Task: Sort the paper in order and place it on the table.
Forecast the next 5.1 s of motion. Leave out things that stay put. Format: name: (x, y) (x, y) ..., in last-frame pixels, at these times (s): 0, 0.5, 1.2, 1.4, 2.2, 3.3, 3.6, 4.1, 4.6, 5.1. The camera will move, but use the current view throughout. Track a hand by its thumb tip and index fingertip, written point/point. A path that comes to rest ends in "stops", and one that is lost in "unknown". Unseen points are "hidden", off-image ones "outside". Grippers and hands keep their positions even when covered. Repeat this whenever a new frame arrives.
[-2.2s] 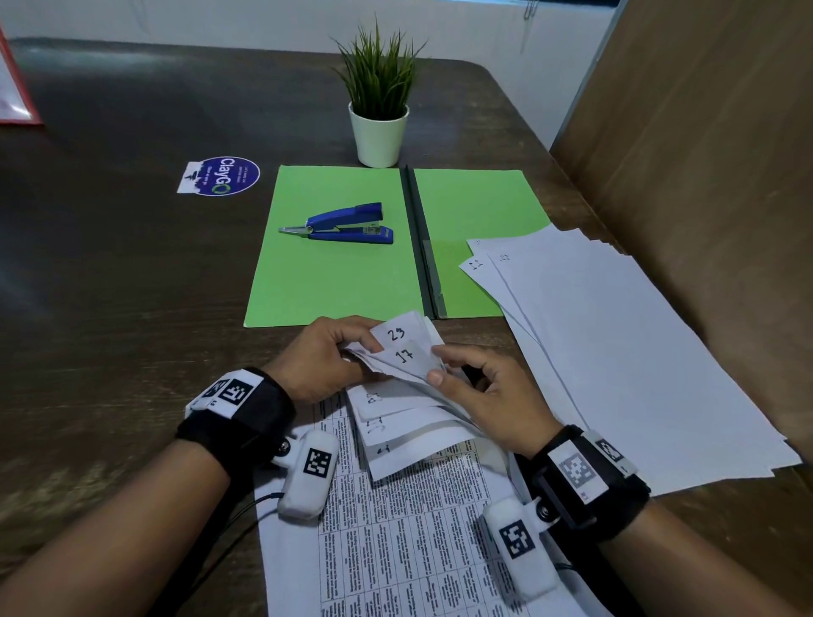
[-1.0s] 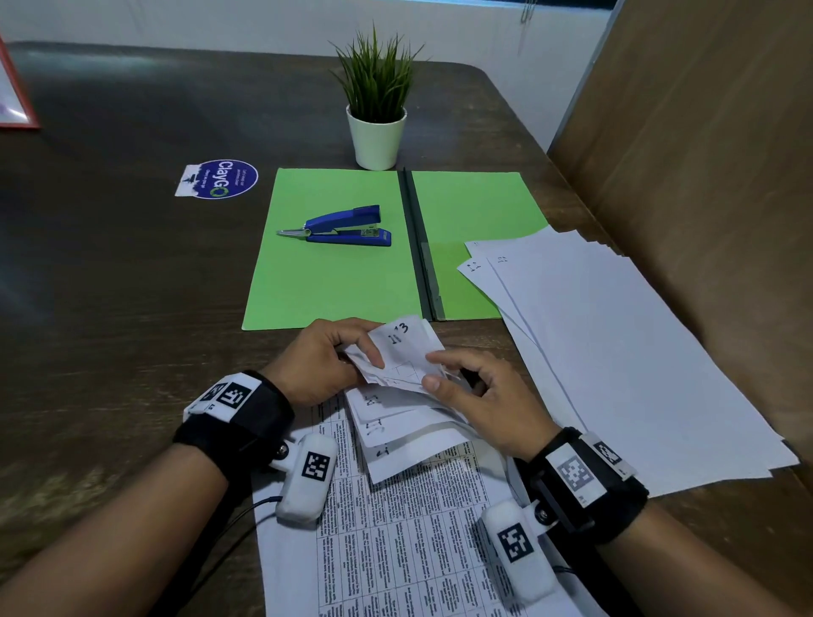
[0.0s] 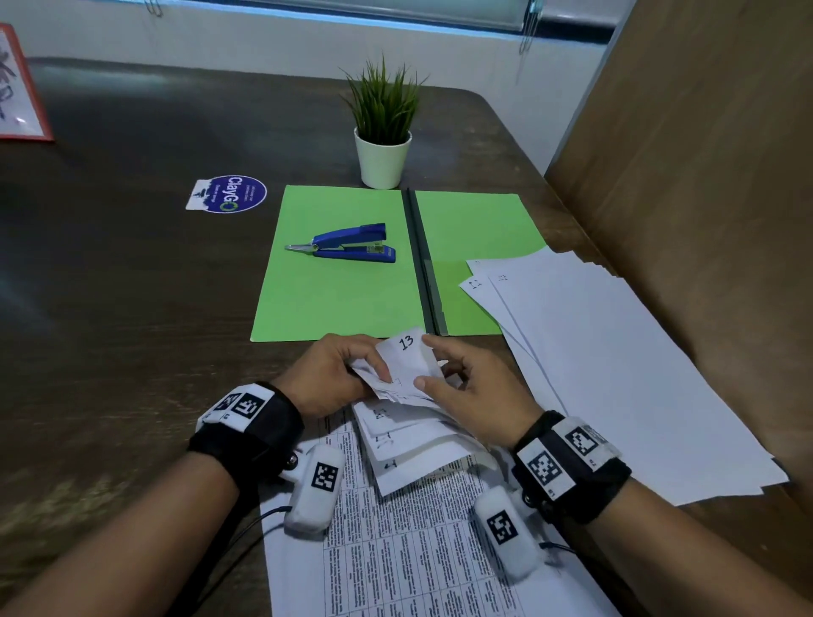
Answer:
paper sheet numbered 13: (409, 359) (414, 358) (420, 357) (426, 359) (489, 423) (603, 350) (606, 353) (615, 369) stops
left hand: (380, 396)/(387, 385) (381, 393)/(387, 385) (394, 389)/(394, 382) (391, 389)/(393, 380) (384, 388)/(380, 383) (378, 385)/(388, 379) (383, 386)/(390, 372) stops
right hand: (417, 380)/(420, 334) (412, 378)/(415, 365) (442, 352)/(455, 369) (449, 349)/(453, 368) (497, 374)/(504, 387) (518, 319)/(513, 318) (507, 319)/(503, 314) (455, 367)/(454, 361) (433, 397)/(432, 363) (423, 415)/(411, 386)

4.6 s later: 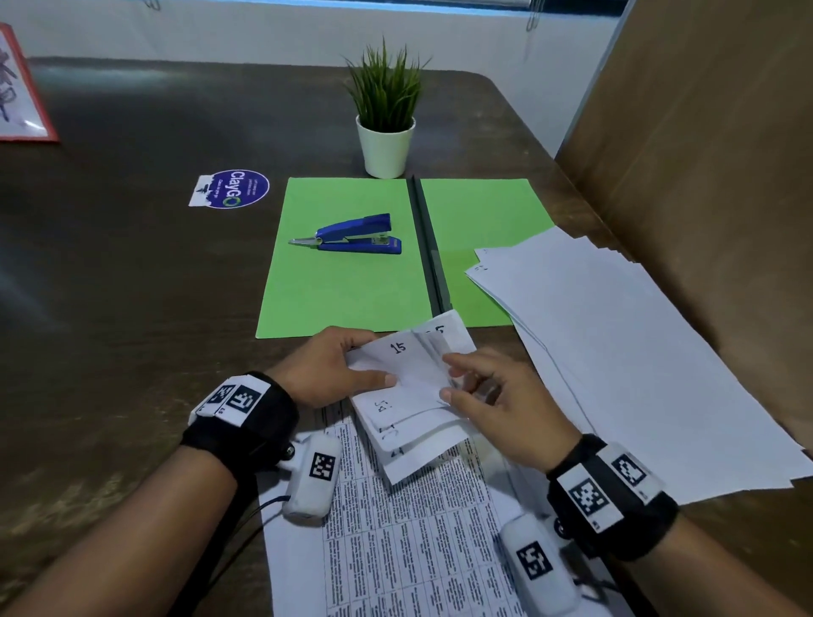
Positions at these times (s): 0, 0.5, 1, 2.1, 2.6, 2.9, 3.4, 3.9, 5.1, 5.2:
paper sheet numbered 14: hidden hidden hidden (409, 361) (441, 353) (490, 414) (583, 375) (620, 340) (639, 365) (639, 365)
paper sheet numbered 17: hidden (426, 354) hidden hidden hidden hidden hidden hidden (433, 339) (433, 338)
left hand: (393, 379)/(400, 360) (389, 383)/(396, 361) (386, 381)/(390, 344) (381, 377)/(376, 370) (387, 368)/(389, 369) (385, 368)/(389, 365) (387, 363)/(384, 368) (393, 357)/(390, 365) (389, 369)/(382, 376) (389, 367)/(384, 372)
right hand: (442, 392)/(440, 357) (431, 412)/(419, 382) (428, 414)/(415, 392) (424, 371)/(447, 407) (464, 328)/(488, 359) (481, 380)/(490, 401) (648, 268)/(647, 290) (551, 317)/(560, 328) (412, 379)/(429, 380) (417, 375)/(431, 379)

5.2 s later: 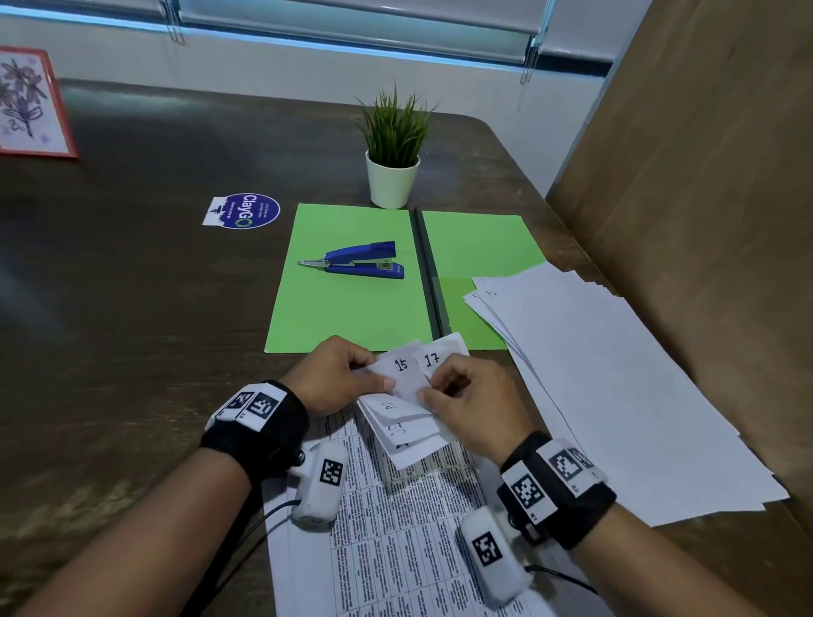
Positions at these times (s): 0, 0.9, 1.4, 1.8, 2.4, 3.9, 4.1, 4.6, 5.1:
paper sheet numbered 15: (401, 377) (414, 376) (422, 376) (461, 408) (621, 327) (629, 387) stops
left hand: (392, 384)/(387, 388) (398, 400)/(393, 387) (399, 397)/(393, 382) (398, 394)/(389, 386) (395, 378)/(392, 385) (396, 375)/(390, 383) (396, 375)/(389, 384) (395, 347)/(367, 391) (400, 377)/(388, 395)
right hand: (419, 392)/(433, 396) (429, 391)/(425, 394) (443, 362)/(446, 370) (473, 382)/(481, 393) (682, 223)/(673, 251) (470, 345)/(492, 373) (444, 421)/(447, 413) (452, 403)/(463, 416) (477, 380)/(466, 409)

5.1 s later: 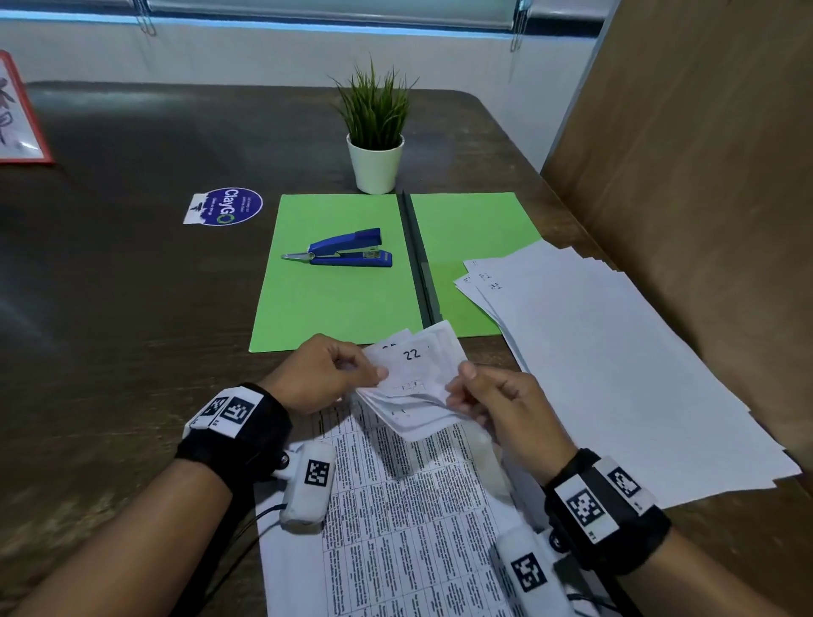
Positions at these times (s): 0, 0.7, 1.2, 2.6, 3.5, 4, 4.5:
left hand: (387, 370)/(377, 389) (383, 378)/(387, 364) (379, 371)/(385, 360) (370, 385)/(379, 378) (370, 387)/(372, 380) (367, 389)/(373, 380) (371, 377)/(340, 363)
right hand: (464, 370)/(456, 400) (433, 410)/(432, 387) (433, 418)/(428, 405) (438, 407)/(438, 381) (449, 388)/(460, 351) (450, 400)/(448, 386) (454, 395)/(480, 400)

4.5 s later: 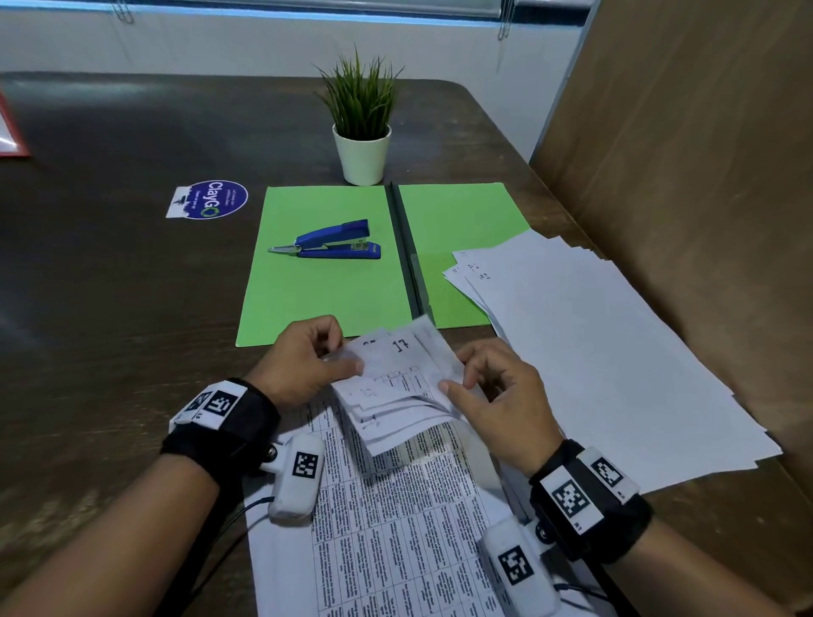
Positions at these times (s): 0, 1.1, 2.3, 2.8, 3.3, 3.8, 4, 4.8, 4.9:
paper sheet numbered 16: hidden (395, 366) (371, 373) (345, 383) (399, 417) (505, 433) (597, 307) (591, 376) (590, 366)
left hand: (360, 369)/(328, 355) (370, 341)/(341, 385) (382, 371)/(377, 371) (380, 374)/(371, 375) (380, 373)/(367, 378) (380, 372)/(373, 374) (374, 372)/(366, 378) stops
right hand: (442, 385)/(469, 389) (442, 387)/(447, 385) (427, 375)/(440, 368) (445, 350)/(451, 361) (490, 327)/(496, 340) (544, 337)/(547, 349) (662, 172)/(654, 193) (510, 342)/(504, 336) (512, 331)/(507, 323)

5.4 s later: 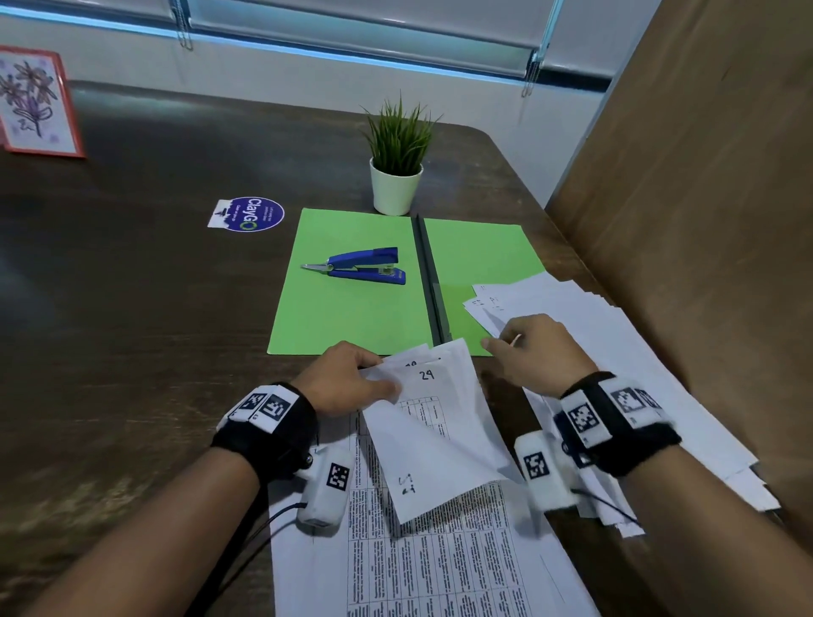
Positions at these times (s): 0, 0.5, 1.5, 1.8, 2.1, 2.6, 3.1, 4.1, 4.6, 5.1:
paper sheet numbered 17: hidden (447, 367) (448, 390) (448, 397) (486, 431) (675, 288) (621, 386) (622, 396) stops
left hand: (399, 391)/(391, 397) (406, 390)/(398, 393) (389, 391)/(399, 380) (392, 389)/(389, 395) (395, 391)/(386, 394) (395, 389)/(392, 390) (394, 390)/(393, 388) (393, 389)/(406, 347) (411, 389)/(397, 391) (391, 393)/(404, 361)
right hand: (484, 337)/(502, 357) (440, 427)/(438, 412) (446, 415)/(447, 418) (473, 380)/(473, 394) (509, 416)/(524, 435) (723, 170)/(717, 176) (537, 377)/(544, 383) (455, 439)/(458, 406) (453, 434)/(455, 398) (456, 426)/(466, 385)

